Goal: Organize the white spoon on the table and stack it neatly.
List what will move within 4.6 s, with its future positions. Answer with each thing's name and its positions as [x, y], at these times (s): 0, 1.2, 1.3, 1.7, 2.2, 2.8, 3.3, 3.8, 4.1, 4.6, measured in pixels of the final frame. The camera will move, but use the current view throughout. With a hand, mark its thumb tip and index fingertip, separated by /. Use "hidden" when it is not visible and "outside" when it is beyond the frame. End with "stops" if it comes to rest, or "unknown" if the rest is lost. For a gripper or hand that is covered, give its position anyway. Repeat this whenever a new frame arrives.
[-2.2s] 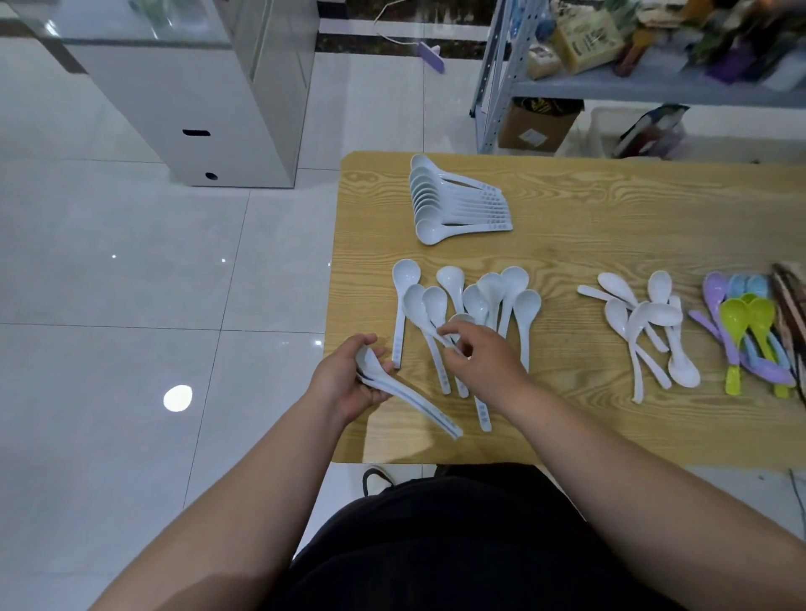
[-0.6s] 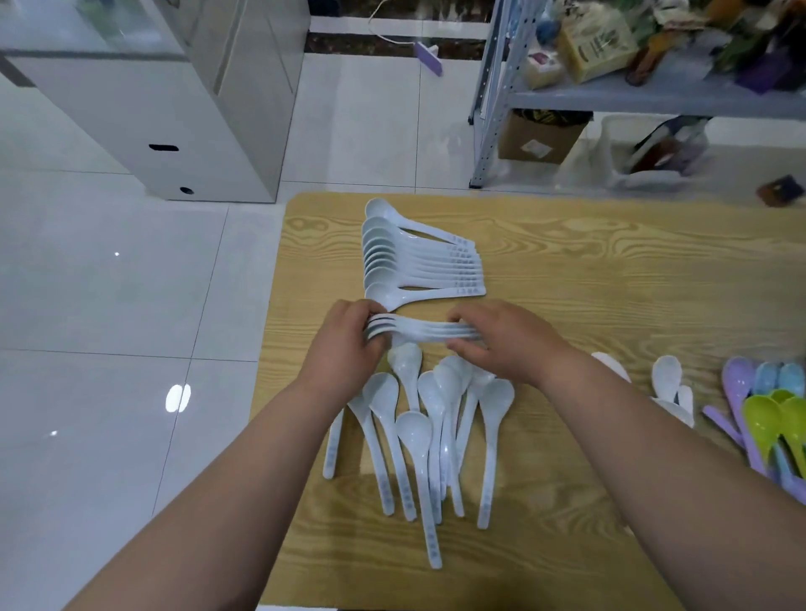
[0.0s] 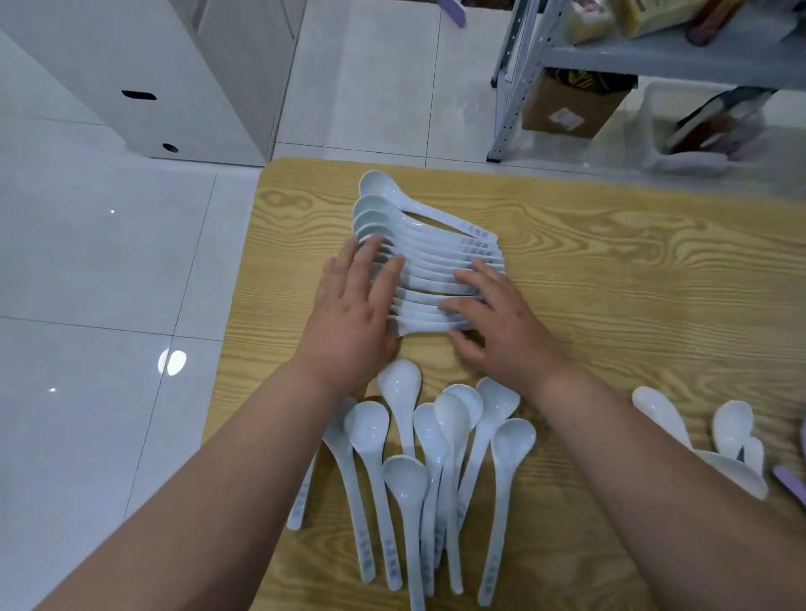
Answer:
nested stack of white spoons: [422, 262] [410, 275] [408, 272] [411, 270] [425, 272] [422, 284] stops
left hand: [386, 322]/[388, 266] [387, 308]/[381, 235] [389, 312]/[360, 213] [393, 311]/[371, 221] [406, 313]/[392, 223] [407, 326]/[385, 242] [414, 323]/[395, 251] [376, 316]/[370, 267] [370, 414]/[374, 366] [339, 473]/[329, 417]
right hand: [455, 331]/[447, 309] [424, 336]/[434, 237] [425, 334]/[432, 236] [414, 321]/[439, 233] [430, 323]/[454, 232] [429, 335]/[448, 239] [432, 322]/[450, 237] [460, 296]/[478, 239] [449, 383]/[446, 341] [437, 555]/[454, 507]

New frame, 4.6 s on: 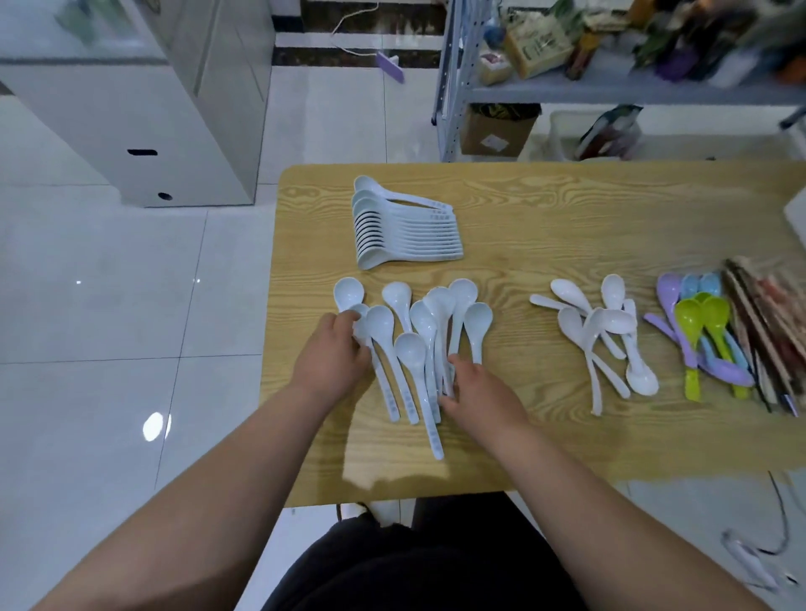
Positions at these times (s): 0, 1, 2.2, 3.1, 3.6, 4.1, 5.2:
white long-handled spoon: [377, 363] [365, 349] [345, 422] [349, 404] [382, 307] [405, 270] hidden
white long-handled spoon: [443, 341] [378, 344] [351, 418] [353, 402] [380, 302] [404, 262] hidden
white long-handled spoon: [422, 393] [422, 393] [418, 381] [363, 390] [381, 299] [404, 263] hidden
left hand: [366, 345]/[354, 315] [326, 308]/[322, 318] [322, 358]/[316, 352] [317, 338]/[313, 332] [351, 296]/[356, 275] [379, 270]/[378, 253] [400, 270]/[391, 229]
right hand: [439, 389]/[446, 364] [394, 372]/[394, 345] [420, 398]/[411, 367] [352, 449]/[351, 425] [404, 301]/[419, 309] [430, 271]/[431, 254] [419, 202]/[413, 183]

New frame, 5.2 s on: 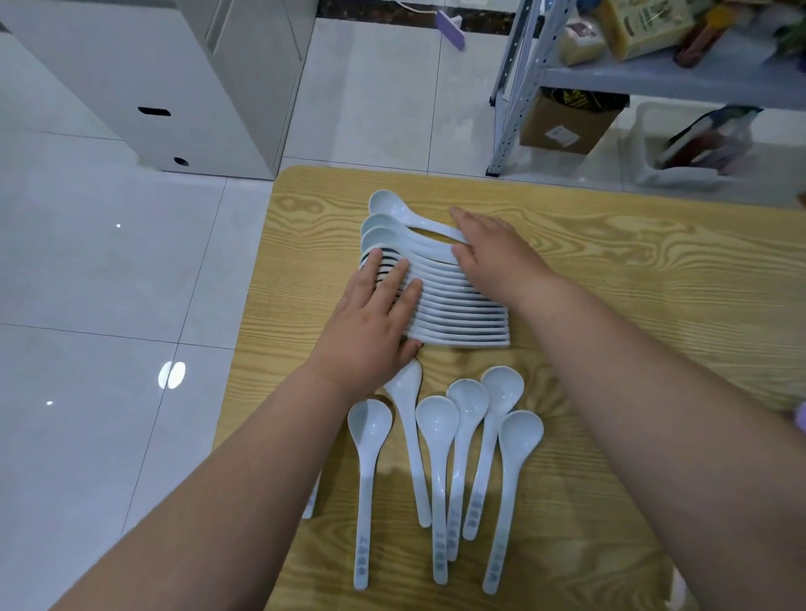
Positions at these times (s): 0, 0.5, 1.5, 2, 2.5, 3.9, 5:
white long-handled spoon: [312, 498] [312, 498] [312, 498] [312, 498] [312, 498] [319, 547] [306, 570]
white long-handled spoon: [366, 489] [366, 489] [366, 489] [366, 489] [366, 489] [319, 560] [312, 575]
white long-handled spoon: [412, 441] [412, 441] [412, 441] [412, 441] [412, 441] [412, 441] [369, 471]
white long-handled spoon: [438, 485] [438, 485] [438, 485] [438, 485] [438, 485] [438, 485] [398, 496]
left hand: [416, 339]/[411, 279] [417, 340]/[410, 281] [415, 343]/[408, 285] [428, 340]/[420, 274] [377, 415]/[380, 375] [319, 606]/[294, 556] [286, 491]/[282, 466]
right hand: [458, 242]/[452, 210] [455, 271]/[454, 248] [448, 280]/[452, 245] [456, 286]/[470, 236] [453, 405]/[446, 369] [312, 584]/[317, 553] [412, 501]/[413, 485]

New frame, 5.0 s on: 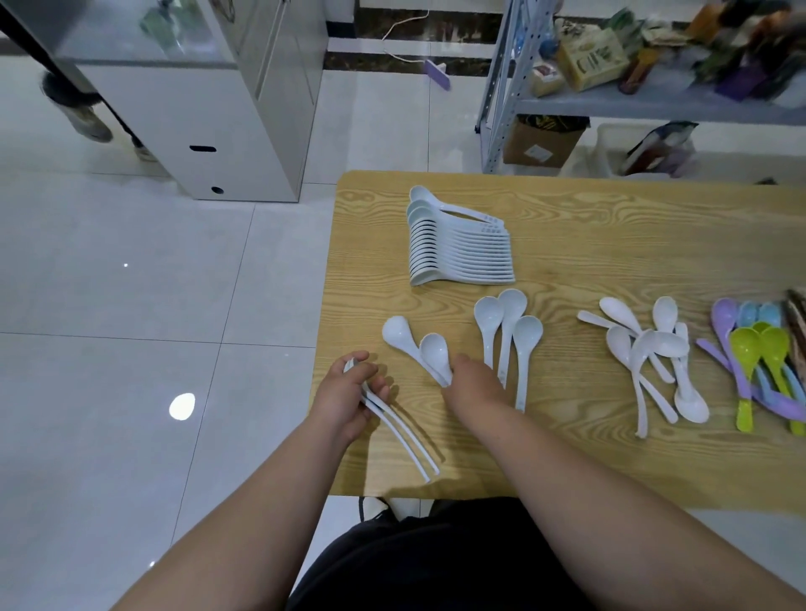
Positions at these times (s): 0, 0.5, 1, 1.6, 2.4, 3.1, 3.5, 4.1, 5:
white long-handled spoon: [390, 425] [377, 437] [404, 452] [507, 433] [487, 302] [483, 172] [446, 185] hidden hidden
white long-handled spoon: [398, 420] [390, 424] [414, 437] [494, 422] [471, 313] [483, 177] [446, 191] hidden hidden
white long-handled spoon: [426, 364] [394, 395] [421, 430] [505, 418] [474, 309] [481, 178] [445, 193] hidden hidden
white long-handled spoon: [447, 378] [423, 405] [469, 409] [514, 404] [473, 307] [479, 179] [444, 196] hidden hidden
left hand: [376, 368]/[370, 355] [350, 365]/[351, 366] [386, 369]/[388, 360] [474, 347]/[462, 336] [438, 305]/[448, 283] [466, 279]/[457, 236] [462, 282]/[455, 246] [463, 283]/[452, 247] [467, 283]/[453, 236]
right hand: [457, 382]/[456, 374] [423, 413]/[428, 420] [460, 409]/[452, 378] [495, 434]/[485, 414] [477, 320]/[484, 333] [480, 190]/[484, 171] [450, 209]/[453, 184] [434, 196]/[418, 184] [471, 221]/[473, 204]

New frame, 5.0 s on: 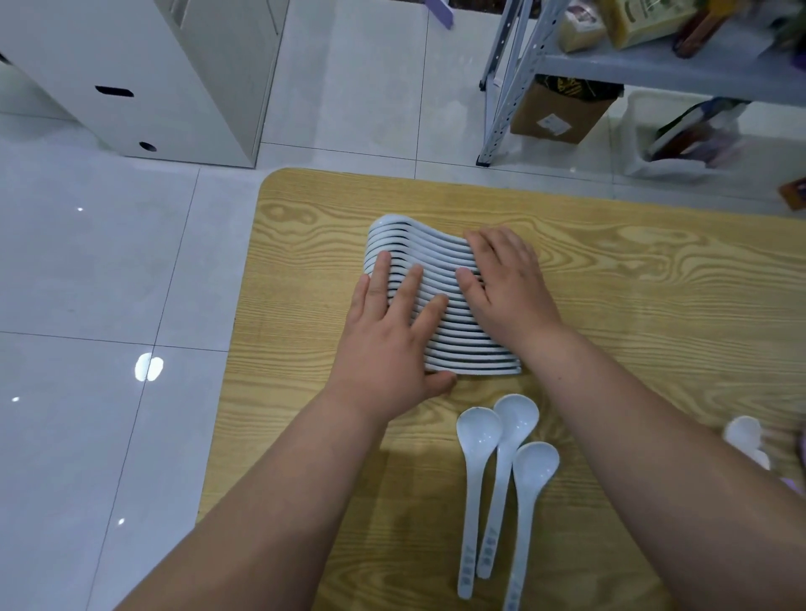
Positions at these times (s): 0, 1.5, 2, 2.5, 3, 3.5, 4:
nested stack of white spoons: [438, 300] [429, 313] stops
white long-handled spoon: [474, 496] [474, 496] [474, 496] [435, 576] outside outside outside
white long-handled spoon: [501, 481] [501, 481] [501, 481] [521, 499] outside outside outside
white long-handled spoon: [524, 528] [524, 528] [524, 528] [556, 538] outside outside outside
left hand: [450, 376]/[434, 296] [443, 394]/[438, 345] [487, 442]/[467, 386] [452, 498]/[466, 491] [396, 539]/[412, 514] outside/[314, 573] outside
right hand: [464, 269]/[469, 236] [488, 329]/[496, 281] [491, 516]/[545, 438] [550, 545]/[548, 468] outside/[619, 608] outside/[461, 594] outside

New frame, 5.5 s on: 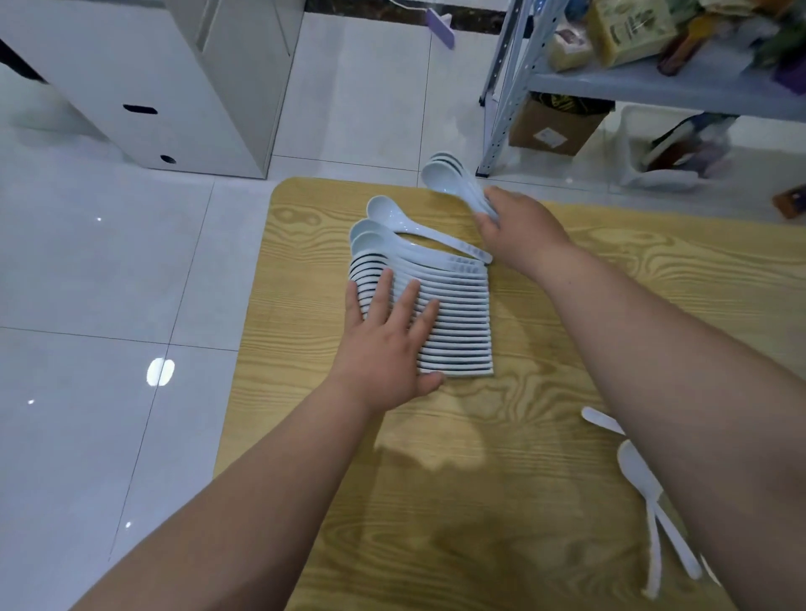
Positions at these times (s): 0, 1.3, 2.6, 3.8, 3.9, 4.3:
nested stack of white spoons: [422, 302] [415, 322] [396, 450] [392, 453] [392, 450] [384, 432]
left hand: [444, 371]/[430, 296] [444, 394]/[426, 320] [430, 543]/[441, 531] [398, 538]/[422, 465] [400, 537]/[422, 465] [393, 520]/[412, 447]
right hand: [482, 212]/[485, 207] [420, 262]/[401, 239] [373, 373]/[359, 342] [399, 387]/[390, 351] [407, 389]/[402, 356] [393, 372]/[388, 338]

